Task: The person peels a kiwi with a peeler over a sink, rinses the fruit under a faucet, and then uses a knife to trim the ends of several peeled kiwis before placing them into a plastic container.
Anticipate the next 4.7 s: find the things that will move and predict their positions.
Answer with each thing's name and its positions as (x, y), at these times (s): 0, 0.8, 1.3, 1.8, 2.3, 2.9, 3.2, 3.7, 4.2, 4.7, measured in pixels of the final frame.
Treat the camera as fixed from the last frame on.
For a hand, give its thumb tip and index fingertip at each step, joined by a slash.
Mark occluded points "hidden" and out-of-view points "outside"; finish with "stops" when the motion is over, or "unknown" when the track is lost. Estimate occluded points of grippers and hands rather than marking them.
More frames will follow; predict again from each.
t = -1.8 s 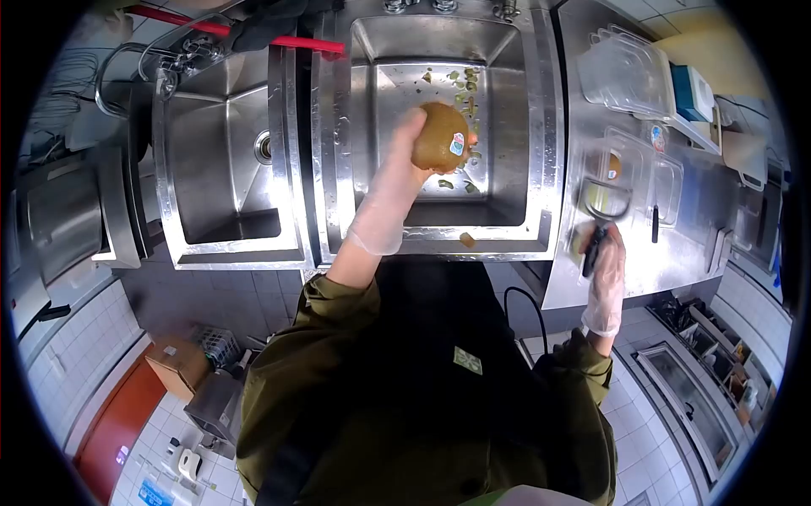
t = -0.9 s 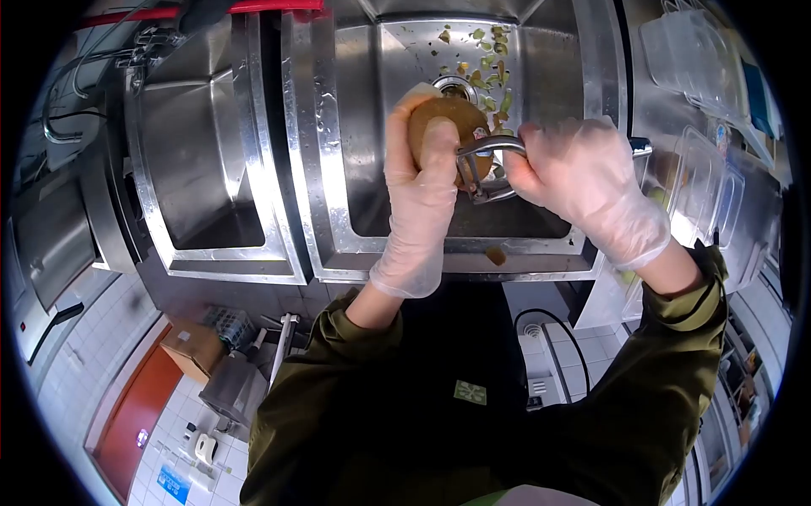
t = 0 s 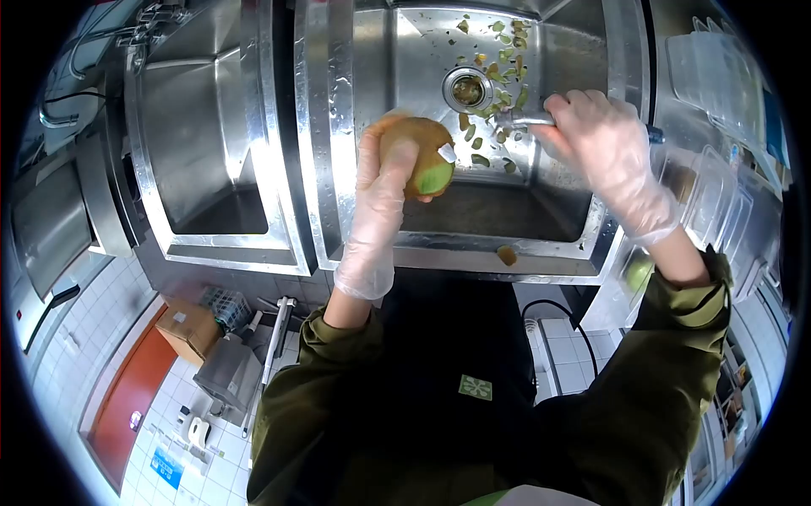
kiwi fruit: (418, 157) (423, 143) (440, 160) (457, 155) (500, 221) (457, 169) (437, 168) (457, 151) (471, 149) (457, 145)
metal Y-shaped peeler: (570, 126) (532, 143) (577, 92) (550, 150) (586, 97) (557, 150) (581, 133) (549, 168) (564, 170) (556, 151)
left hand: (405, 138)/(402, 119) (415, 123)/(414, 105) (452, 150)/(437, 121) (441, 132)/(445, 108) (510, 234)/(505, 174) (481, 174)/(456, 125) (424, 146)/(438, 132) (446, 120)/(445, 113) (469, 123)/(455, 116) (458, 119)/(436, 114)
right hand: (540, 118)/(557, 109) (485, 141)/(529, 141) (530, 79)/(566, 96) (502, 146)/(540, 147) (552, 97)/(576, 101) (508, 151)/(550, 140) (537, 120)/(570, 129) (501, 168)/(541, 160) (513, 165)/(554, 163) (511, 140)/(548, 144)

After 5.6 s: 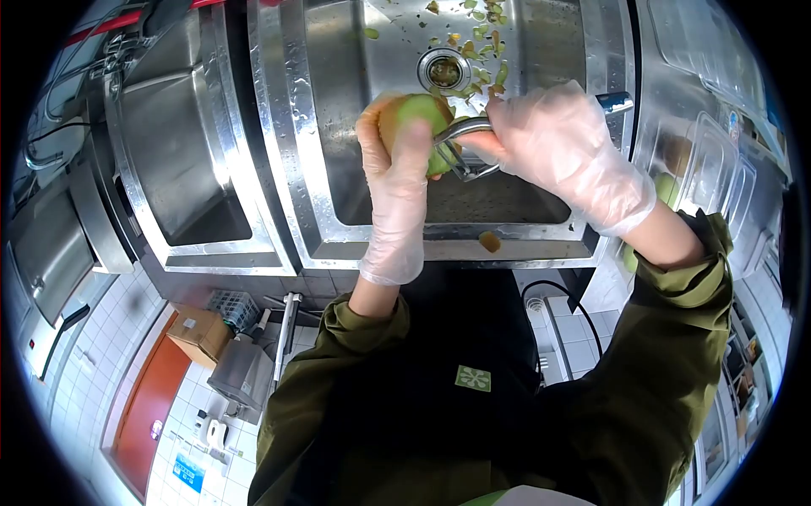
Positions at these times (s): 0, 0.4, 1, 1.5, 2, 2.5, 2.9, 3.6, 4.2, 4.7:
kiwi fruit: (419, 134) (411, 145) (433, 166) (390, 136) (422, 151) (421, 147) (412, 156) (415, 166) (431, 161) (417, 151)
metal Y-shaped peeler: (523, 132) (561, 121) (574, 63) (531, 145) (517, 148) (523, 155) (529, 160) (573, 92) (525, 149) (559, 97)
left hand: (418, 116)/(401, 99) (398, 123)/(404, 112) (425, 161)/(418, 116) (344, 121)/(388, 97) (398, 121)/(432, 112) (414, 134)/(405, 103) (416, 147)/(396, 118) (396, 149)/(411, 128) (426, 139)/(421, 115) (396, 119)/(441, 122)
right hand: (464, 135)/(513, 126) (508, 121)/(552, 121) (529, 58)/(563, 56) (491, 139)/(519, 140) (471, 141)/(506, 132) (476, 150)/(518, 142) (484, 155)/(523, 147) (520, 76)/(561, 83) (484, 155)/(519, 139) (509, 92)/(548, 94)

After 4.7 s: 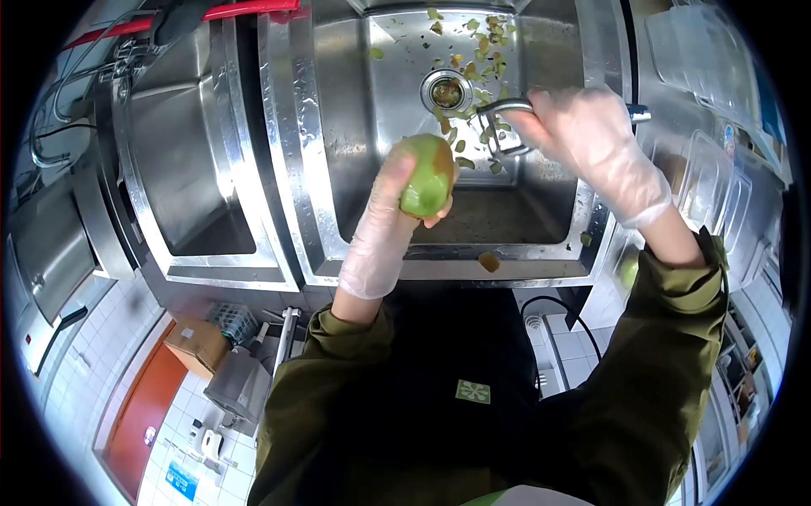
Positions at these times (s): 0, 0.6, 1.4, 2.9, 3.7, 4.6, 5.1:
kiwi fruit: (422, 176) (428, 158) (411, 176) (410, 193) (416, 150) (419, 163) (435, 160)
metal Y-shaped peeler: (558, 123) (520, 148) (557, 122) (510, 163) (508, 156) (531, 146) (520, 154)
left hand: (403, 146)/(445, 147) (414, 131)/(428, 117) (400, 180)/(421, 144) (452, 239)/(412, 147) (370, 127)/(409, 109) (378, 141)/(409, 124) (421, 141)/(419, 117)
right hand: (510, 118)/(547, 119) (475, 150)/(513, 142) (508, 119)/(542, 116) (456, 178)/(505, 159) (453, 157)/(500, 156) (479, 147)/(520, 138) (468, 164)/(508, 149)

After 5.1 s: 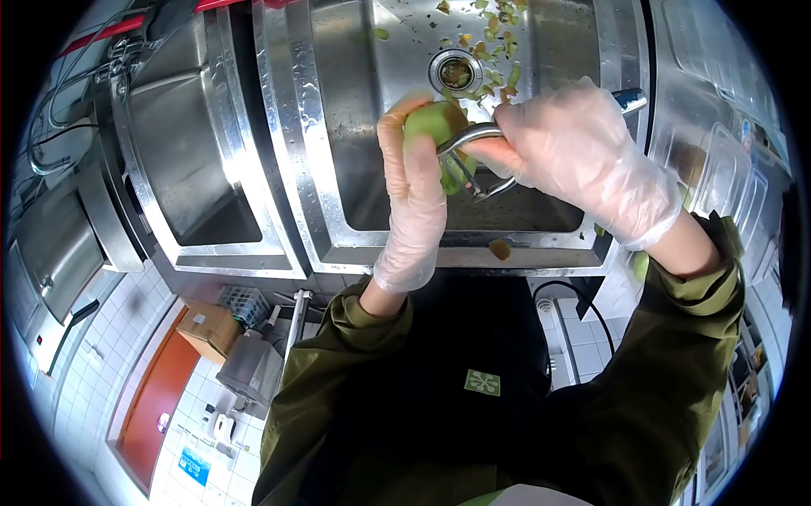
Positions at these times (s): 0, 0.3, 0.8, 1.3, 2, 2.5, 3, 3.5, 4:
kiwi fruit: (440, 147) (448, 156) (451, 155) (439, 161) (411, 139) (426, 142) (394, 163) (429, 158) (431, 164)
metal Y-shaped peeler: (532, 140) (559, 107) (547, 136) (587, 83) (533, 164) (540, 164) (594, 113) (536, 162) (549, 154)
left hand: (423, 128)/(422, 101) (439, 152)/(437, 109) (429, 138)/(437, 112) (428, 157)/(443, 113) (385, 112)/(402, 96) (422, 123)/(398, 108) (395, 139)/(356, 123) (426, 140)/(408, 118) (409, 147)/(413, 127)
right hand: (476, 152)/(519, 135) (499, 106)/(543, 100) (491, 143)/(536, 129) (545, 74)/(568, 73) (488, 157)/(526, 152) (490, 156)/(532, 154) (555, 85)/(584, 107) (480, 157)/(524, 152) (493, 147)/(537, 144)

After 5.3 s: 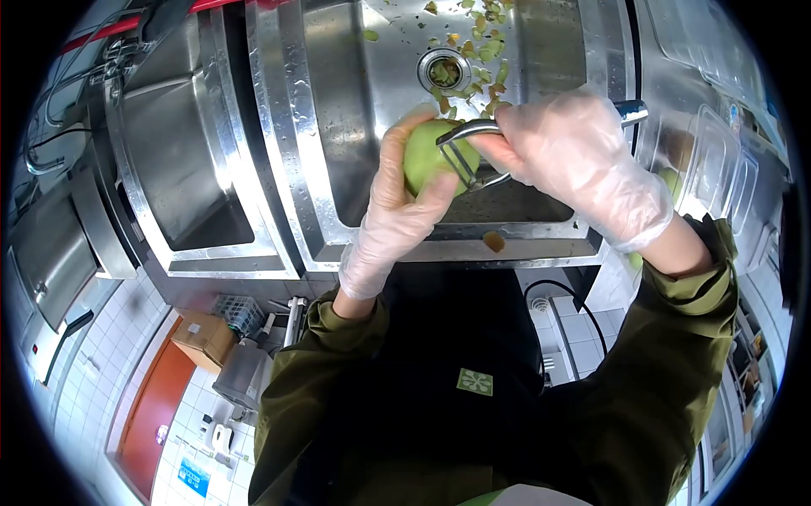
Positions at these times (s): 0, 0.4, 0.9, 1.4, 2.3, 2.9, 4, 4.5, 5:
kiwi fruit: (441, 159) (430, 203) (427, 154) (441, 152) (431, 138) (439, 142) (425, 141) (420, 153) (444, 187)
metal Y-shaped peeler: (535, 139) (569, 100) (535, 160) (535, 156) (540, 150) (545, 156) (537, 136) (566, 87) (567, 63)
left hand: (459, 173)/(432, 116) (440, 224)/(429, 159) (384, 129)/(415, 106) (443, 127)/(426, 107) (417, 114)/(412, 105) (431, 119)/(418, 104) (417, 117)/(414, 113) (420, 131)/(414, 112) (453, 183)/(446, 141)
right hand: (483, 141)/(520, 130) (536, 91)/(551, 86) (490, 159)/(528, 153) (485, 157)/(526, 146) (491, 146)/(527, 137) (497, 158)/(534, 145) (486, 138)/(527, 130) (515, 73)/(555, 81) (512, 58)/(552, 51)

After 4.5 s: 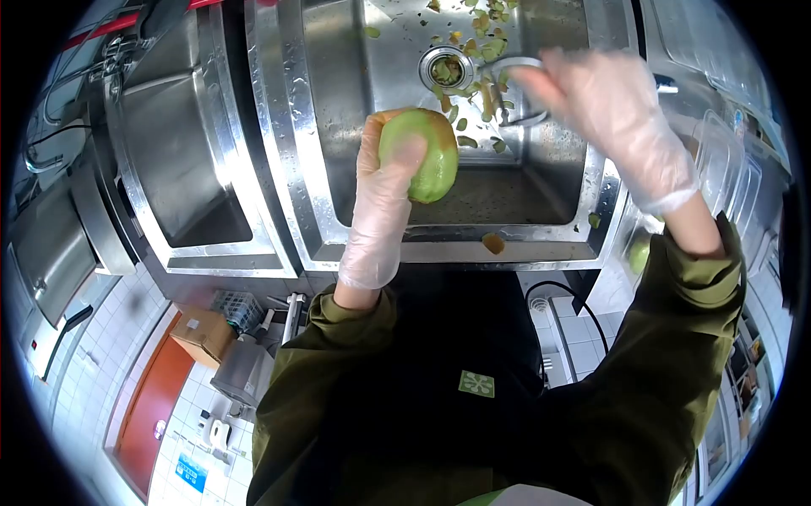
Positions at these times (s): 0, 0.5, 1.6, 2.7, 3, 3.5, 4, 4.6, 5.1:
kiwi fruit: (418, 154) (442, 191) (408, 160) (443, 136) (431, 136) (409, 157) (442, 150) (429, 169) (441, 170)
metal Y-shaped peeler: (570, 89) (572, 65) (561, 119) (538, 163) (540, 162) (592, 133) (547, 156) (565, 135) (547, 141)
left hand: (418, 132)/(414, 112) (451, 188)/(445, 143) (379, 126)/(421, 131) (411, 105)/(448, 101) (420, 117)/(422, 102) (391, 142)/(409, 114) (420, 117)/(443, 112) (397, 134)/(438, 126) (421, 138)/(443, 117)
right hand: (517, 74)/(559, 83) (515, 58)/(556, 51) (518, 100)/(537, 106) (482, 163)/(529, 152) (485, 159)/(532, 151) (539, 108)/(584, 128) (490, 158)/(537, 142) (508, 137)/(559, 126) (486, 147)/(537, 129)

